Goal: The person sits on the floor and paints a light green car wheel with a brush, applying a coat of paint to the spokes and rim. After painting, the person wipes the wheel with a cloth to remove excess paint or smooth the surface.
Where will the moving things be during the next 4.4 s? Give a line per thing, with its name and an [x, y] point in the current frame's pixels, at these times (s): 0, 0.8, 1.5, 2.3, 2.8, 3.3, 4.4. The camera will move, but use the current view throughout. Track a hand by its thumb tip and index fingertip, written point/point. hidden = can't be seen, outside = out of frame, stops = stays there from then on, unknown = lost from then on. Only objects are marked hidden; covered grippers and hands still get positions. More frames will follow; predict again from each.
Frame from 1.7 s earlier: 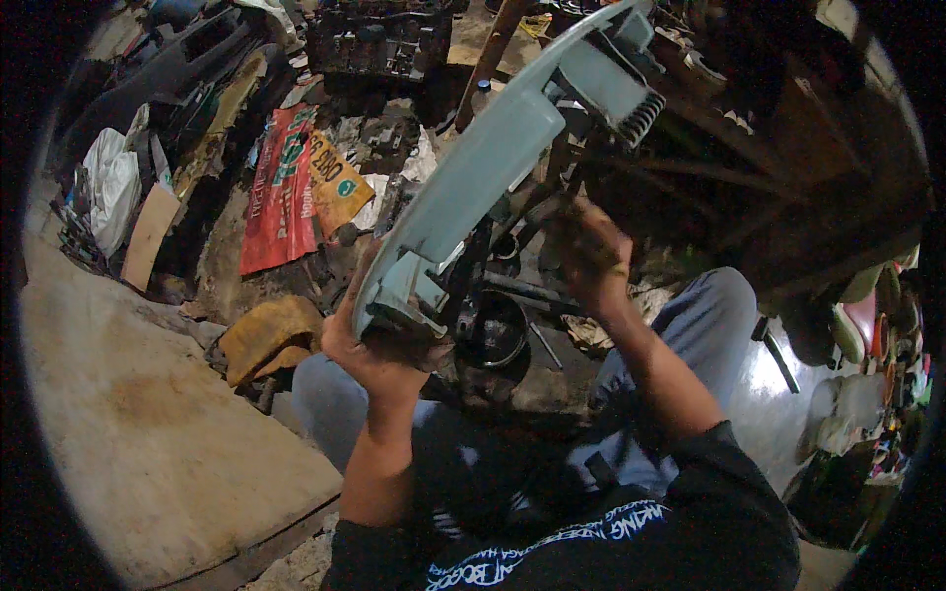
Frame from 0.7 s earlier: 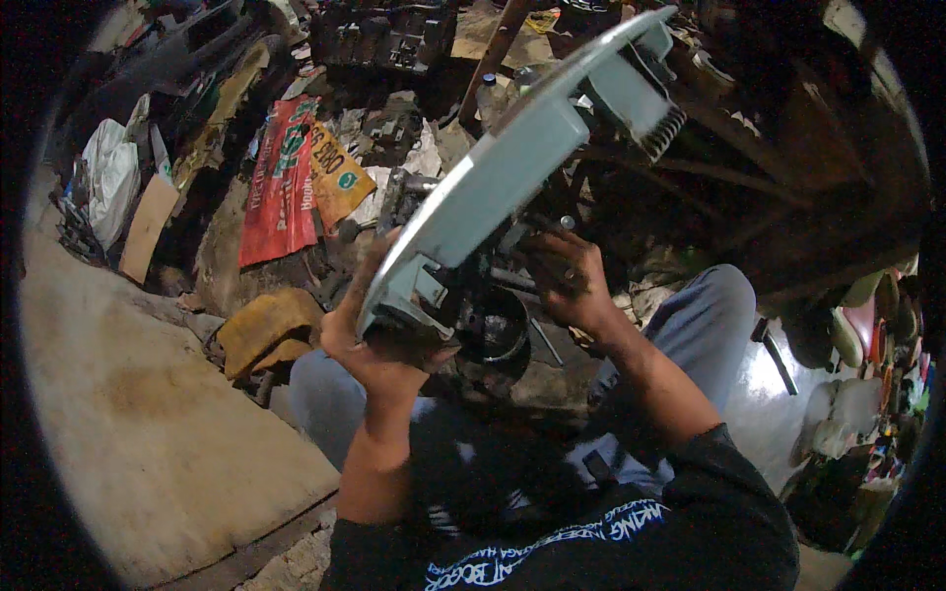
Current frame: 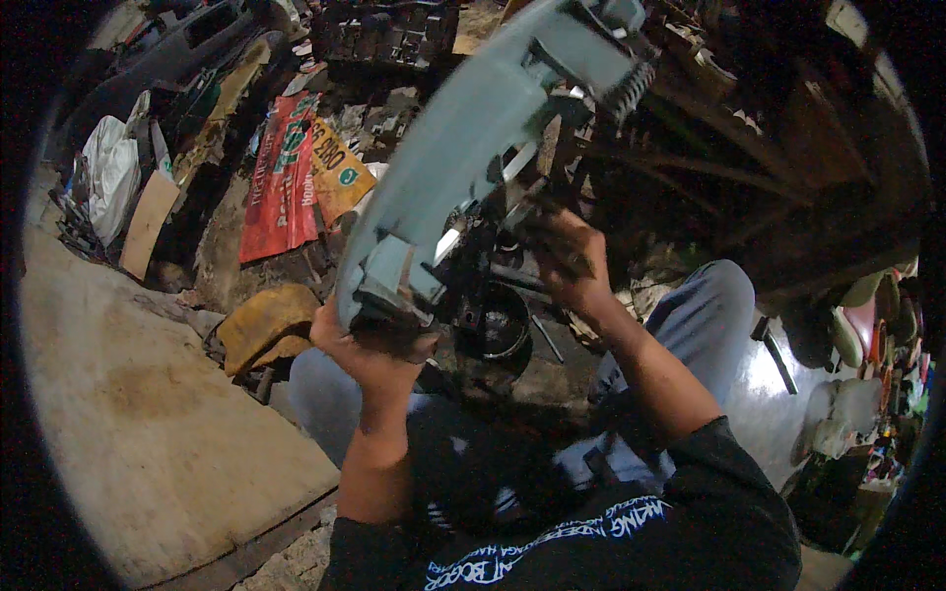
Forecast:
light green plastic wheel cover: [480, 155] [424, 141] [412, 147] [414, 137] [431, 135] [404, 146] [413, 186]
wooden-handled paintbrush: [544, 233] [582, 226] [533, 247] [490, 257] [479, 289] [549, 243] [570, 290]
left hand: [429, 308]/[349, 257] [272, 308]/[337, 289] [266, 310]/[334, 297] [281, 287]/[324, 269] [287, 276]/[324, 251] [268, 281]/[316, 262] [299, 240]/[326, 244]
right hand: [543, 252]/[532, 228] [571, 239]/[576, 224] [523, 262]/[525, 241] [492, 267]/[469, 241] [481, 286]/[464, 267] [537, 255]/[534, 223] [576, 293]/[560, 280]

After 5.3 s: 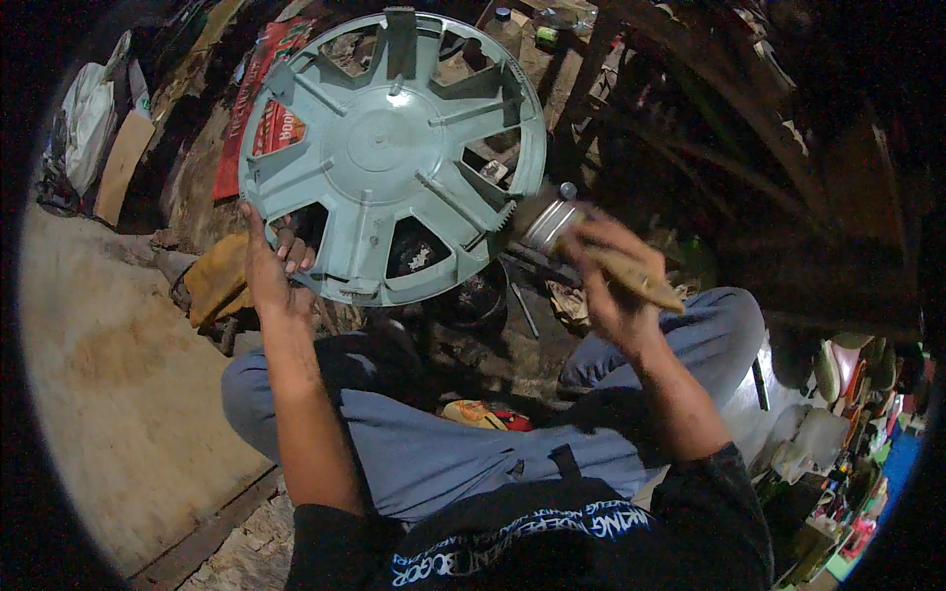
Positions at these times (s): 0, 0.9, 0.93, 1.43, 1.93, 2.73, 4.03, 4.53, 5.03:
light green plastic wheel cover: [381, 143] [376, 130] [377, 125] [450, 126] [482, 132] [487, 144] [506, 110] [572, 107] [696, 156]
wooden-handled paintbrush: [588, 251] [537, 376] [545, 382] [567, 376] [572, 303] [561, 303] [530, 293] stops
stained beige cloth: [650, 288] [650, 288] [650, 288] [650, 288] [650, 288] [650, 288] [647, 363] [798, 321] [807, 454]
left hand: [245, 206]/[278, 205] [231, 219]/[272, 209] [226, 223]/[270, 211] [256, 277]/[269, 268] [355, 283]/[340, 265] [314, 227]/[312, 236] [281, 217]/[314, 211] [262, 252]/[324, 212] [303, 280]/[401, 264]
right hand: [567, 258]/[565, 242] [517, 349]/[506, 326] [520, 354]/[508, 331] [553, 305]/[546, 287] [562, 271]/[564, 255] [541, 305]/[547, 297] [636, 290]/[650, 286] [905, 341]/[905, 327] [845, 466]/[856, 421]

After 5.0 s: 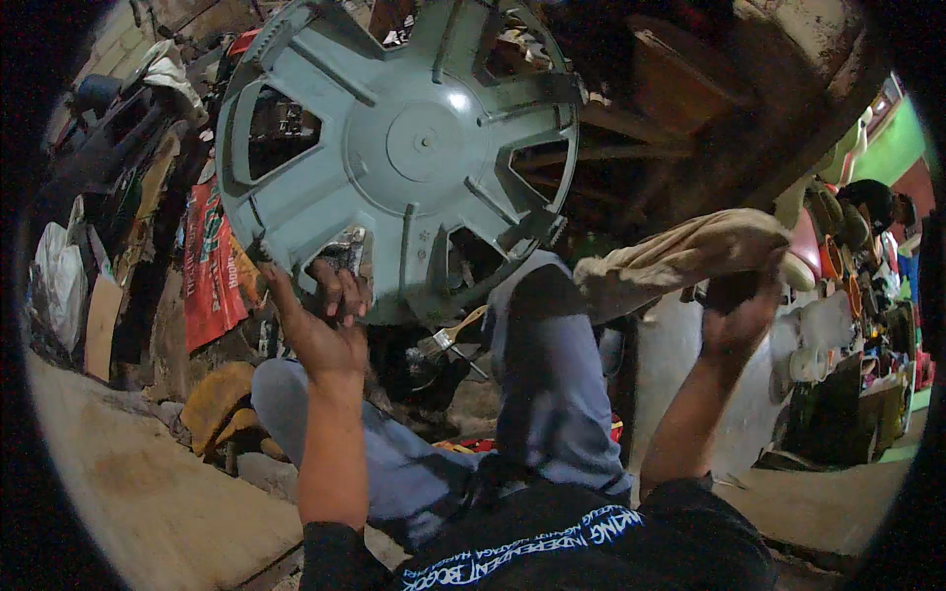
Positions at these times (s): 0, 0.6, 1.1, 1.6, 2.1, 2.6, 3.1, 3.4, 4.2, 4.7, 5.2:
light green plastic wheel cover: [421, 143] [462, 163] [444, 169] [452, 168] [452, 167] [454, 167] [437, 166] [429, 170] [433, 168] [422, 167] [417, 167]
stained beige cloth: [683, 254] [532, 223] [499, 221] [537, 248] [532, 269] [541, 246] [553, 261] [565, 265] [582, 270] [579, 274] [573, 276]
left hand: [256, 265]/[304, 260] [303, 260]/[334, 256] [303, 272]/[330, 275] [322, 274]/[318, 270] [310, 275]/[314, 267] [302, 275]/[325, 266] [298, 277]/[318, 264] [276, 254]/[302, 263] [282, 242]/[309, 244] [293, 234]/[310, 237] [301, 224]/[316, 228]
right hand: [784, 258]/[760, 223] [537, 321]/[536, 300] [533, 316]/[520, 272] [587, 260]/[593, 244] [545, 354]/[558, 310] [515, 333]/[529, 287] [503, 327]/[511, 287] [507, 338]/[509, 304] [497, 320]/[506, 278] [483, 294]/[500, 257] [467, 272]/[486, 230]

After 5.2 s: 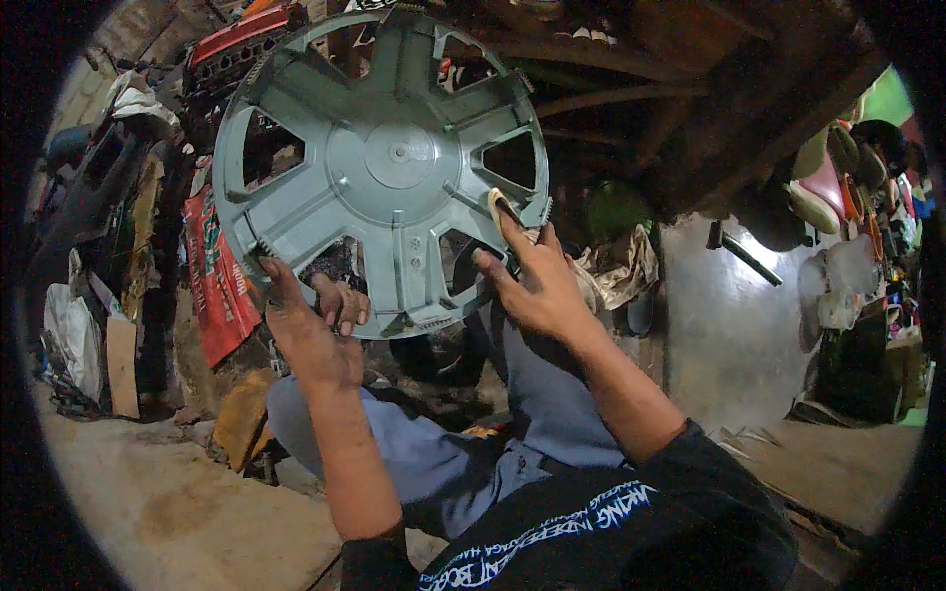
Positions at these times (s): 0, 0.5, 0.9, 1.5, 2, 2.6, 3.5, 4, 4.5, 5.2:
light green plastic wheel cover: [398, 154] [403, 151] [406, 159] [426, 153] [444, 148] [401, 144] [426, 157] [441, 167] [478, 175] [511, 191]
stained beige cloth: [609, 272] [604, 272] [610, 263] [616, 272] [583, 248] [605, 282] [597, 264] [558, 227] [583, 236] [629, 278]
left hand: [271, 263]/[293, 253] [260, 275]/[292, 263] [258, 278]/[292, 279] [255, 303]/[297, 301] [262, 343]/[320, 325] [244, 352]/[276, 324] [254, 386]/[342, 382] [294, 404]/[291, 353] [356, 399]/[315, 346] [347, 395]/[330, 346]
right hand: [480, 262]/[497, 206] [480, 265]/[503, 207] [520, 300]/[527, 261] [643, 280]/[647, 260] [588, 268]/[572, 244] [612, 274]/[607, 262] [567, 295]/[549, 274] [564, 266]/[544, 246] [583, 264]/[585, 239] [553, 275]/[544, 244]

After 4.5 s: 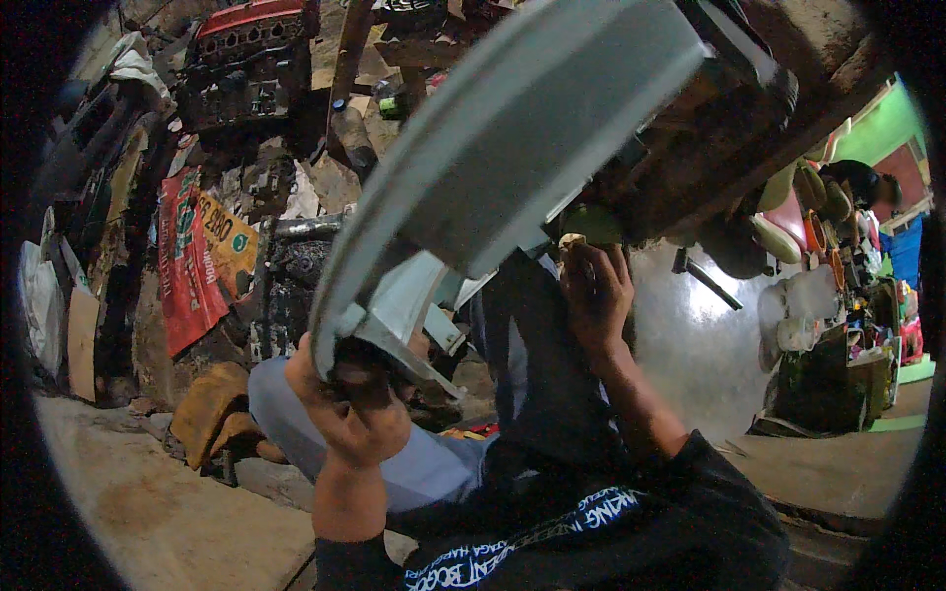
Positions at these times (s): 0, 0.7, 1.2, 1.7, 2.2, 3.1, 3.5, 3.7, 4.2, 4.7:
light green plastic wheel cover: [517, 170] [552, 184] [499, 155] [411, 151] [458, 163] [466, 143] [579, 71] [634, 33] [628, 123] [610, 156]
stained beige cloth: [573, 244] [613, 283] [615, 283] [606, 290] [615, 290] [669, 244] [772, 214] [794, 207] [845, 243] [843, 234]
left hand: [379, 369]/[336, 315] [380, 359]/[359, 312] [327, 320]/[338, 295] [258, 271]/[306, 274] [311, 255]/[346, 280] [280, 319]/[321, 321] [285, 206]/[344, 248] [326, 89]/[425, 119] [420, 179]/[487, 247] [433, 212]/[480, 274]
right hand: [571, 270]/[576, 246] [543, 278]/[539, 248] [567, 241]/[572, 226] [624, 281]/[621, 251] [597, 366]/[600, 352] [717, 225]/[700, 209] [824, 220]/[811, 195] [841, 215]/[822, 190] [874, 247]/[868, 217] [860, 239]/[860, 207]

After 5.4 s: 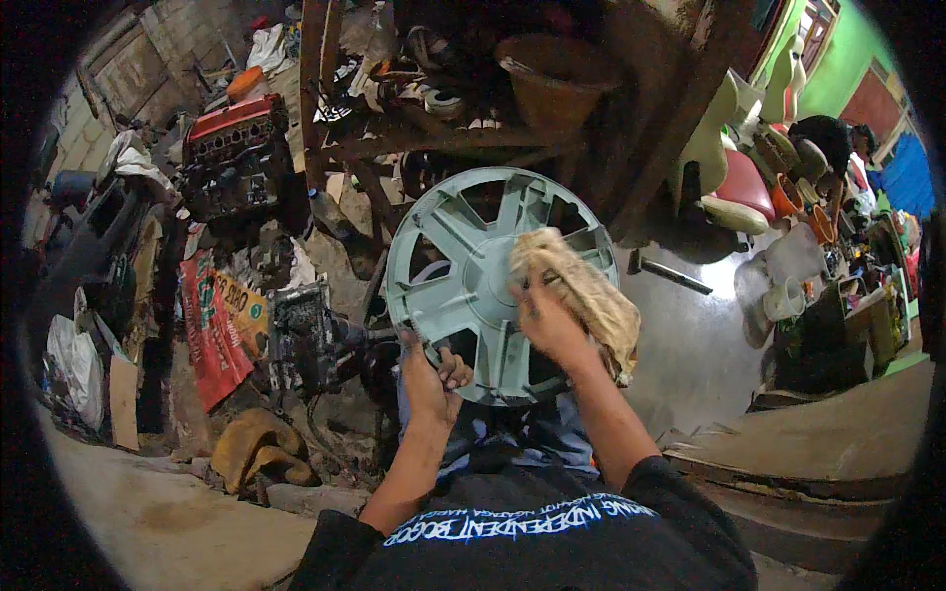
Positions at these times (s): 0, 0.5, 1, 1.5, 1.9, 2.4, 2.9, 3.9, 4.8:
light green plastic wheel cover: [506, 281] [491, 277] [486, 277] [488, 279] [491, 280] [496, 283] [495, 286] [491, 283] [491, 275]
stained beige cloth: [579, 295] [533, 316] [531, 289] [524, 292] [552, 293] [558, 284] [575, 263] [548, 253] [527, 277]
left hand: [399, 333]/[439, 358] [396, 330]/[433, 338] [383, 319]/[374, 318] [427, 242]/[411, 238] [419, 244]/[401, 242] [420, 246]/[399, 241] [419, 246]/[400, 244] [419, 248]/[401, 244] [388, 241]/[399, 259]
right hand: [516, 305]/[524, 272] [451, 350]/[455, 322] [450, 308]/[466, 279] [452, 327]/[461, 287] [486, 322]/[511, 285] [524, 297]/[522, 272] [543, 294]/[538, 271] [465, 259]/[490, 223] [462, 312]/[463, 271]

